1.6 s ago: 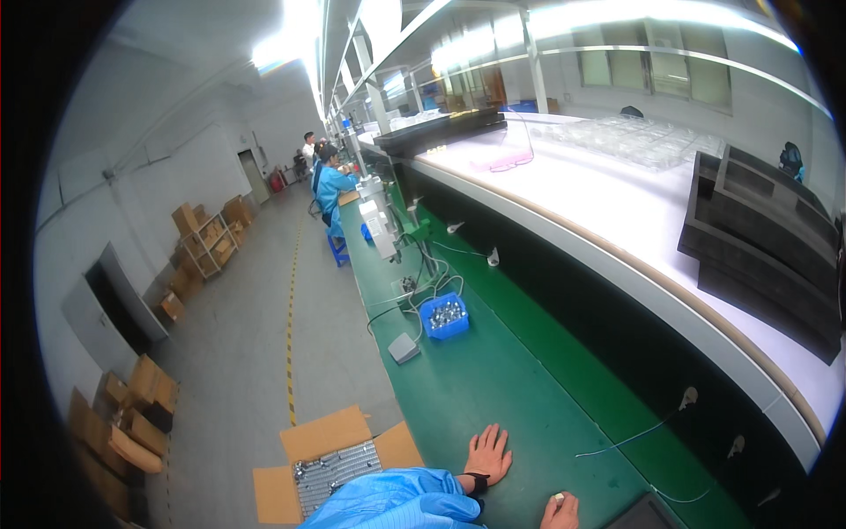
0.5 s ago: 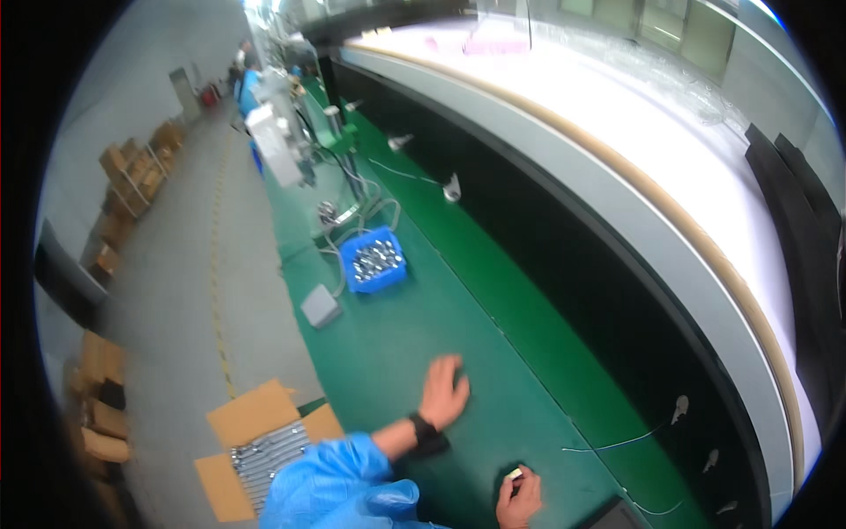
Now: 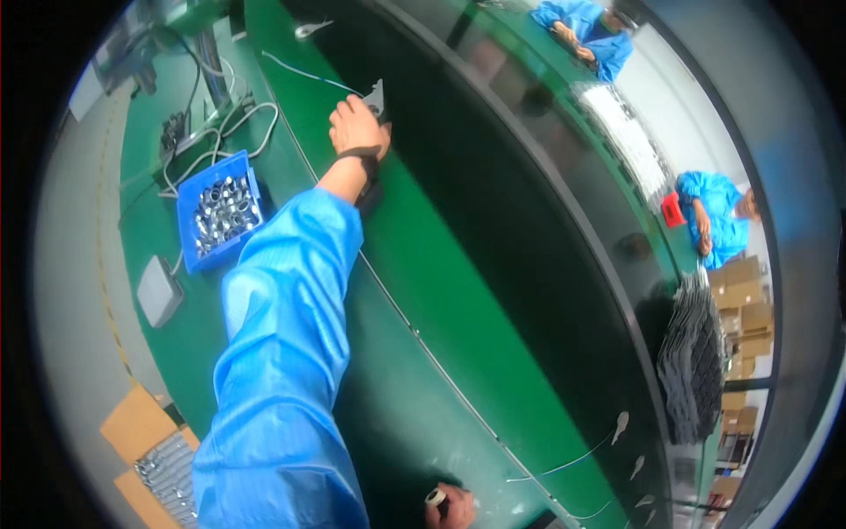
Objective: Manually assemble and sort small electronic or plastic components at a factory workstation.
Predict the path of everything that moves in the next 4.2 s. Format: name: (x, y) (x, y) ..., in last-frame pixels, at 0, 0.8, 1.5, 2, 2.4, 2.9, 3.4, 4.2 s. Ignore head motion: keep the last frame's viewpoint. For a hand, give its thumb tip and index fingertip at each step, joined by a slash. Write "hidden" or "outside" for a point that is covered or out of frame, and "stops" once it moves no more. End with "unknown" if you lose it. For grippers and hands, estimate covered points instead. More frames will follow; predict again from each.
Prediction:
white plastic housing with clear strip: (374, 101) (524, 332) outside outside outside outside outside outside
cream plastic gear: (436, 499) (453, 494) outside outside outside outside outside outside
left hand: (380, 126)/(352, 97) (483, 319)/(485, 283) outside outside outside outside outside outside
right hand: (425, 499)/(435, 486) (448, 506)/(458, 491) outside outside outside outside outside outside

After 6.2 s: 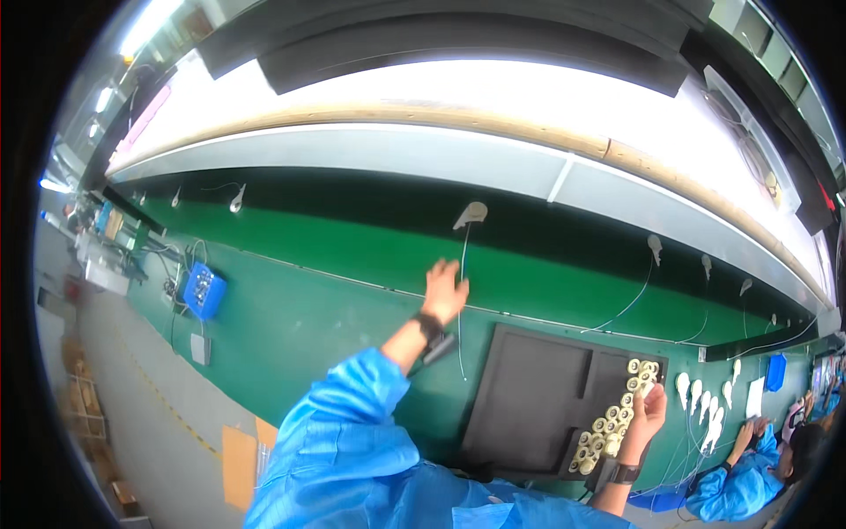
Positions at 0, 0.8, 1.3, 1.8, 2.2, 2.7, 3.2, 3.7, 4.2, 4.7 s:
white plastic housing with clear strip: (237, 200) (237, 200) (237, 200) (273, 225) (377, 431) outside outside (435, 507) (367, 266) (378, 205)
cream plastic gear: (648, 389) (449, 404) (430, 375) (453, 375) (457, 404) (489, 447) (472, 469) hidden hidden hidden
left hand: (461, 277)/(451, 257) (323, 308)/(316, 300) (263, 212)/(241, 204) (300, 233)/(290, 219) (439, 433)/(441, 390) (471, 467)/(478, 427) (459, 480)/(469, 450) (451, 427)/(481, 413) (358, 251)/(374, 252) (363, 226)/(363, 220)
right hand: (632, 394)/(645, 382) (446, 414)/(446, 397) (428, 392)/(426, 373) (454, 386)/(454, 364) (463, 419)/(464, 386) (486, 463)/(492, 433) (474, 477)/(479, 457) (475, 465)/(486, 406) (453, 472)/(440, 455) (551, 437)/(557, 425)

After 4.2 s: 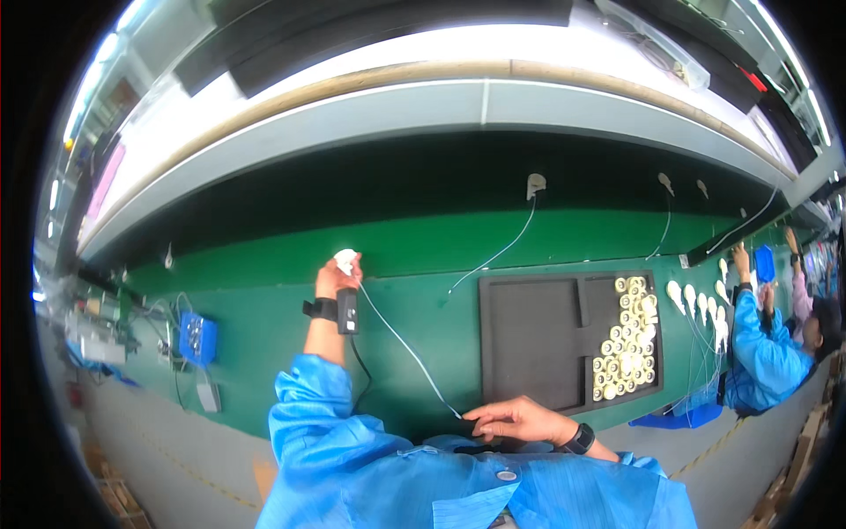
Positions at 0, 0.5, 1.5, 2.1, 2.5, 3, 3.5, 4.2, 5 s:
white plastic housing with clear strip: (346, 261) (398, 178) stops
cream plastic gear: hidden hidden (516, 385) (439, 364) (432, 371) (470, 417) (668, 342) (532, 384) (527, 371)
black tray of gears: (571, 343) (571, 343) (571, 343) (571, 343) (571, 343) (571, 343) (562, 338) (536, 353) (570, 356)
left hand: (335, 256)/(349, 252) (332, 234)/(331, 229) (522, 391)/(512, 381) (401, 359)/(398, 357) (364, 361)/(365, 361) (342, 357)/(345, 357) (494, 384)/(474, 375) (459, 397)/(441, 387) (567, 466)/(575, 457)
right hand: (486, 430)/(468, 418) (567, 372)/(569, 359) (522, 399)/(516, 375) (442, 368)/(439, 356) (435, 373)/(434, 368) (473, 419)/(464, 416) (670, 340)/(667, 338) (525, 395)/(529, 375) (580, 462)/(580, 460)

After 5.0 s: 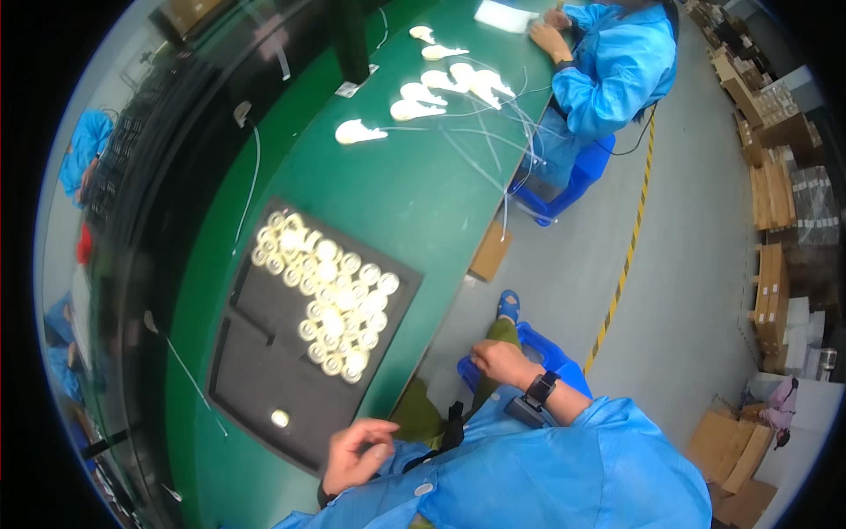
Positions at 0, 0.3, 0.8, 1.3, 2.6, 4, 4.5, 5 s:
cardboard box of cream gears: (489, 249) (489, 249) (489, 249) (469, 214) (478, 231) (519, 263) (611, 282) (340, 413)
left hand: (388, 449)/(393, 429) (487, 361)/(486, 356) (431, 277)/(413, 272) (410, 261)/(407, 262) (389, 251)/(379, 253) (457, 255)/(453, 254) (553, 292)/(549, 284) (297, 450)/(290, 435)
right hand: (476, 360)/(477, 355) (525, 299)/(527, 297) (543, 288)/(538, 286) (543, 292)/(540, 286) (505, 282)/(512, 276) (589, 303)/(588, 300) (678, 359)/(680, 351) (579, 327)/(579, 314)

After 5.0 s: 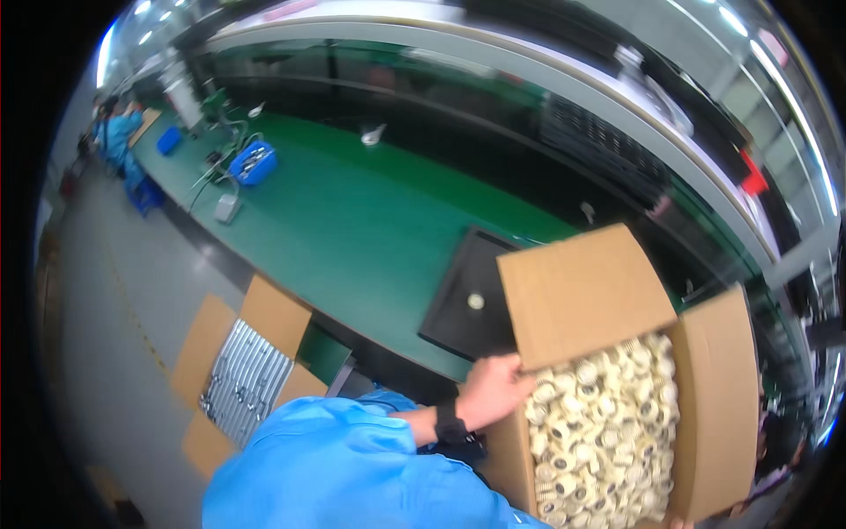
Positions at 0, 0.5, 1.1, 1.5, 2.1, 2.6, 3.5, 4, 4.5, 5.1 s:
white plastic housing with clear strip: (373, 135) (373, 135) (373, 135) (373, 135) (373, 135) (373, 135) (464, 179) (587, 193) (706, 282) (713, 296)
cream plastic gear: (476, 302) (476, 302) (476, 302) (476, 302) (476, 302) (516, 324) (588, 363) (626, 305) (632, 333) (634, 342)
cardboard box of cream gears: (605, 423) (367, 271) (323, 268) (328, 270) (332, 265) (325, 267) stops
left hand: (536, 381)/(535, 370) (248, 279)/(252, 277) (217, 273)/(220, 273) (236, 301)/(214, 282) (422, 341)/(401, 273) (518, 364)/(523, 345) (450, 199)/(438, 182) (555, 226)/(551, 199) (643, 346)/(636, 302) (646, 361)/(637, 317)
right hand: (677, 517)/(677, 516) (522, 248)/(526, 258) (430, 230)/(434, 239) (473, 287)/(483, 259) (543, 386)/(540, 375) (582, 372)/(578, 361) (587, 366)/(588, 350) (629, 315)/(634, 290) (651, 338)/(650, 309) (647, 353)/(649, 320)

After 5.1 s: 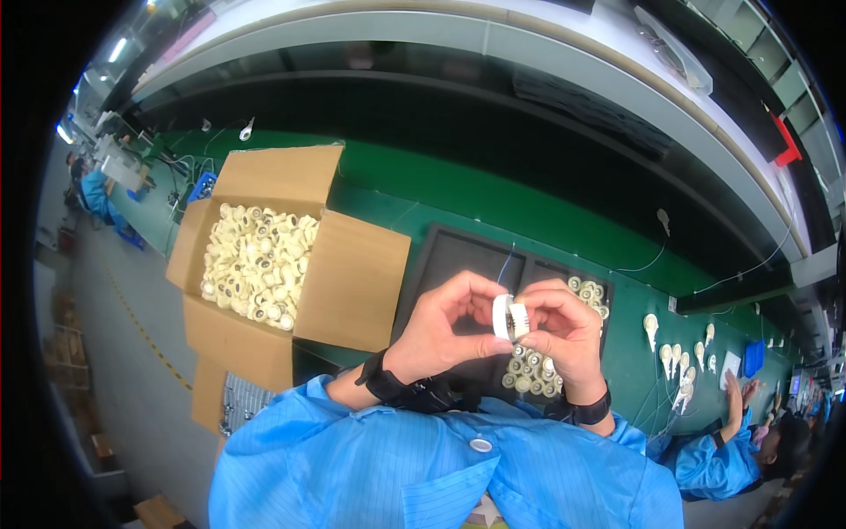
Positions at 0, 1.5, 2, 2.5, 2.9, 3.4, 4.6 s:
white plastic housing with clear strip: (502, 317) (483, 173) (485, 181) stops
cream plastic gear: (520, 320) hidden (481, 187) stops
cream plastic gear: hidden (590, 296) (521, 307) hidden hidden hidden hidden
handful of cream gears: hidden hidden hidden hidden hidden (269, 278) (464, 281)
left hand: (508, 353)/(504, 296) (483, 197)/(470, 174) (514, 303)/(525, 313) (267, 308)/(225, 281) (259, 307)/(226, 272) (278, 306)/(240, 266) (462, 321)/(444, 259)
right hand: (517, 341)/(522, 300) (583, 307)/(589, 292) (524, 315)/(528, 292) (500, 317)/(496, 298) (304, 262)/(311, 235) (270, 254)/(295, 231) (465, 280)/(472, 265)

